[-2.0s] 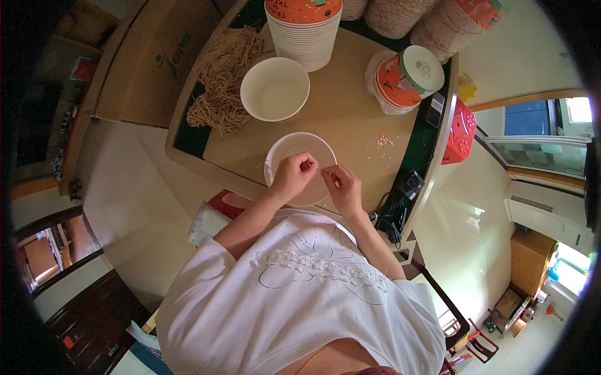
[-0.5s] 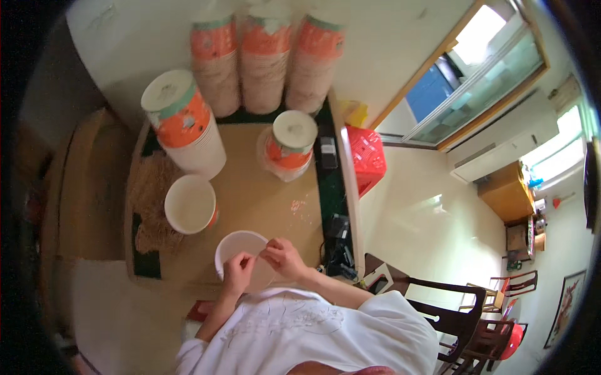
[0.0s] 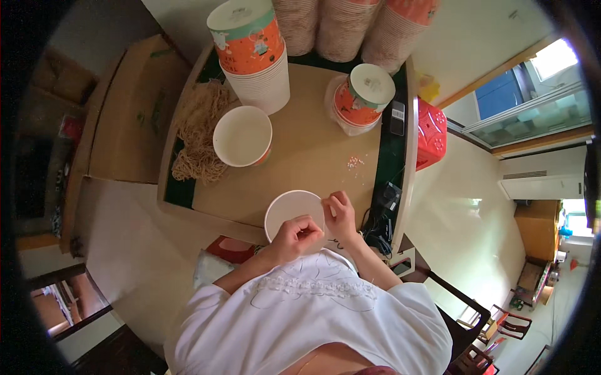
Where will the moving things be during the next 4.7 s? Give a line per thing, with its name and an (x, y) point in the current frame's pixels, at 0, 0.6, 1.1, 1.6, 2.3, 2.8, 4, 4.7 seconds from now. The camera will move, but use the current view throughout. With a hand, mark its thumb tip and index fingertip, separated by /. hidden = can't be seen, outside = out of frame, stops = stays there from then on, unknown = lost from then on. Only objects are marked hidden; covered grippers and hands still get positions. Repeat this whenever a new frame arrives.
orange and teal paper bucket: (295, 217) (333, 187) (395, 54) (367, 95) stops
orange and teal paper bucket: (243, 137) (243, 137) (243, 137) (243, 137) (268, 157) (294, 176) (271, 180) (271, 180)
piece of brown twine: (321, 216) (362, 176) hidden hidden hidden hidden hidden hidden
piece of brown twine: hidden hidden hidden hidden hidden hidden (184, 164) (305, 200)
left hand: (320, 235)/(315, 237) (355, 193)/(354, 195) (393, 112)/(390, 109) (360, 147)/(363, 135) (277, 186)/(276, 185) (232, 184)/(232, 181) (189, 170)/(181, 154) (290, 205)/(290, 192)
right hand: (327, 205)/(326, 203) (364, 174)/(363, 168) (407, 68)/(411, 57) (404, 87)/(403, 73) (310, 145)/(313, 133) (324, 169)/(330, 152) (187, 190)/(178, 162) (318, 200)/(315, 196)

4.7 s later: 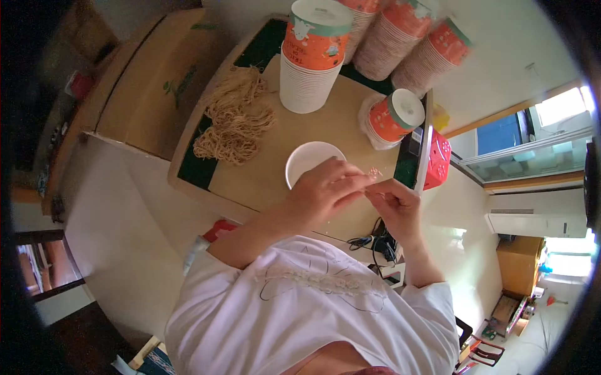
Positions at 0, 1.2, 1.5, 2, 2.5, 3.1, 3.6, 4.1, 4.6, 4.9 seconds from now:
orange and teal paper bucket: (314, 165) (314, 165) (314, 165) (314, 165) (314, 165) (316, 171) (310, 166) (310, 165) (306, 174) (310, 182)
piece of brown twine: (366, 189) (339, 212) (335, 217) (335, 218) (335, 215) (342, 196) (322, 180) (324, 181) (328, 193) (312, 190)
left hand: (355, 192)/(365, 178) (337, 211)/(333, 213) (331, 216)/(328, 217) (333, 212)/(334, 221) (332, 217)/(328, 217) (328, 198)/(330, 190) (314, 187)/(319, 171) (316, 186)/(322, 178) (319, 181)/(318, 180) (321, 181)/(324, 182)
right hand: (371, 193)/(370, 189) (344, 215)/(343, 214) (340, 218)/(339, 217) (341, 220)/(340, 216) (338, 217)/(339, 218) (342, 198)/(342, 199) (327, 180)/(330, 175) (326, 184)/(328, 180) (329, 204)/(331, 196) (318, 195)/(316, 188)

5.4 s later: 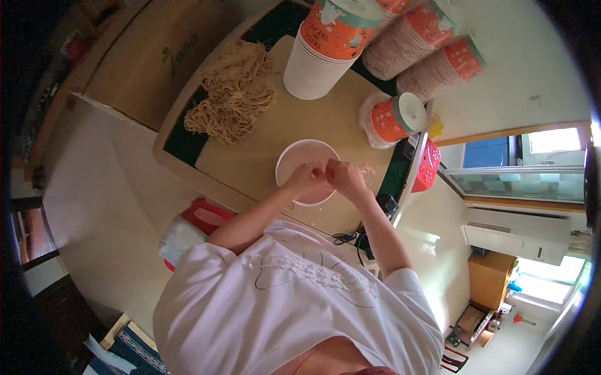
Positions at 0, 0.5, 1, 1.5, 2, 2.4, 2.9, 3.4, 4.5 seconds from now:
left hand: (324, 177)/(322, 176) (332, 187)/(328, 184) (327, 177)/(329, 181) (326, 178)/(327, 181) (326, 180)/(328, 180) (326, 179)/(328, 183) (322, 176)/(323, 178) (324, 174)/(324, 174) (321, 169)/(312, 172)
right hand: (328, 175)/(331, 175) (331, 174)/(331, 174) (334, 184)/(334, 181) (333, 186)/(334, 180) (333, 185)/(333, 180) (332, 184)/(332, 184) (331, 184)/(332, 182) (332, 186)/(333, 184) (326, 182)/(326, 181)

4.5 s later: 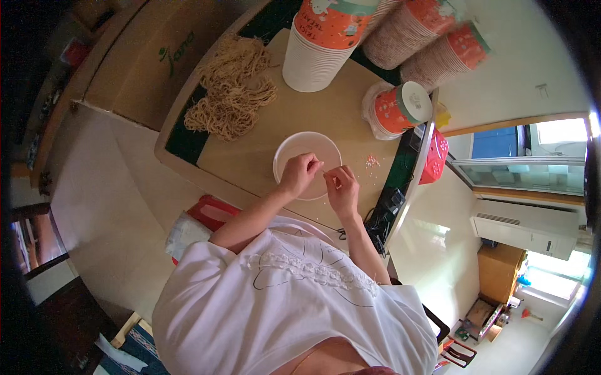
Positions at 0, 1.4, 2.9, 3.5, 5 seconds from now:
piece of brown twine: (323, 170) (311, 199) (298, 231) (335, 185) (335, 168)
left hand: (323, 162)/(314, 166) (295, 209)/(294, 207) (290, 234)/(291, 231) (330, 191)/(332, 184) (321, 161)/(317, 158)
right hand: (328, 176)/(329, 175) (326, 154)/(335, 141) (350, 166)/(341, 174) (336, 188)/(329, 196) (339, 156)/(336, 156)

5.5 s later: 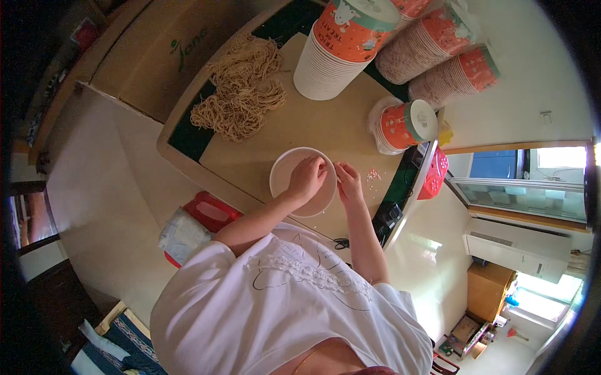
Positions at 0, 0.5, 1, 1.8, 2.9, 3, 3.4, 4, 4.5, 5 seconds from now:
orange and teal paper bucket: (303, 182) (297, 165) (296, 164) (306, 157) (313, 160) (313, 158) (313, 158) (311, 160) (307, 168) (300, 165)
piece of brown twine: (334, 168) (330, 175) (327, 182) (317, 158) (326, 172) (326, 171) (327, 171) (325, 170) (328, 174) (327, 175)
left hand: (326, 171)/(323, 166) (323, 173)/(323, 167) (323, 176)/(321, 176) (310, 171)/(314, 162) (325, 178)/(329, 173) (324, 178)/(328, 172) (323, 178)/(326, 171) (320, 171)/(326, 168) (322, 171)/(326, 170) (322, 177)/(326, 168)
right hand: (337, 165)/(333, 164) (333, 170)/(330, 170) (331, 173)/(327, 172) (322, 162)/(321, 162) (329, 174)/(330, 173) stops

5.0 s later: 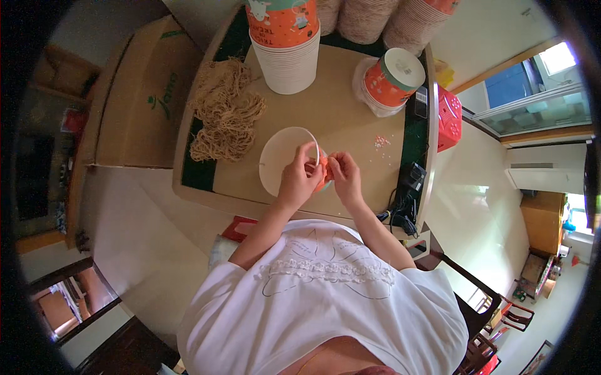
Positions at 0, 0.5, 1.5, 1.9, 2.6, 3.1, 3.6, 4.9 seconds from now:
orange and teal paper bucket: (293, 162) (294, 156) (301, 156) (303, 156) (299, 169) (297, 174) (296, 182) (296, 182)
piece of brown twine: (327, 161) (324, 162) (314, 152) (316, 154) (326, 162) (323, 164) (334, 169) (327, 164)
left hand: (320, 165)/(321, 155) (319, 169)/(321, 163) (310, 168)/(308, 147) (311, 168)/(312, 152) (320, 164)/(322, 160) (318, 158)/(317, 159) (326, 163)/(325, 162) (323, 164)/(324, 165)
right hand: (330, 158)/(328, 159) (326, 165)/(325, 167) (319, 154)/(322, 152) (318, 157)/(322, 153) (330, 164)/(329, 159) (340, 191)/(341, 177) (337, 172)/(339, 166) (333, 171)/(335, 160)

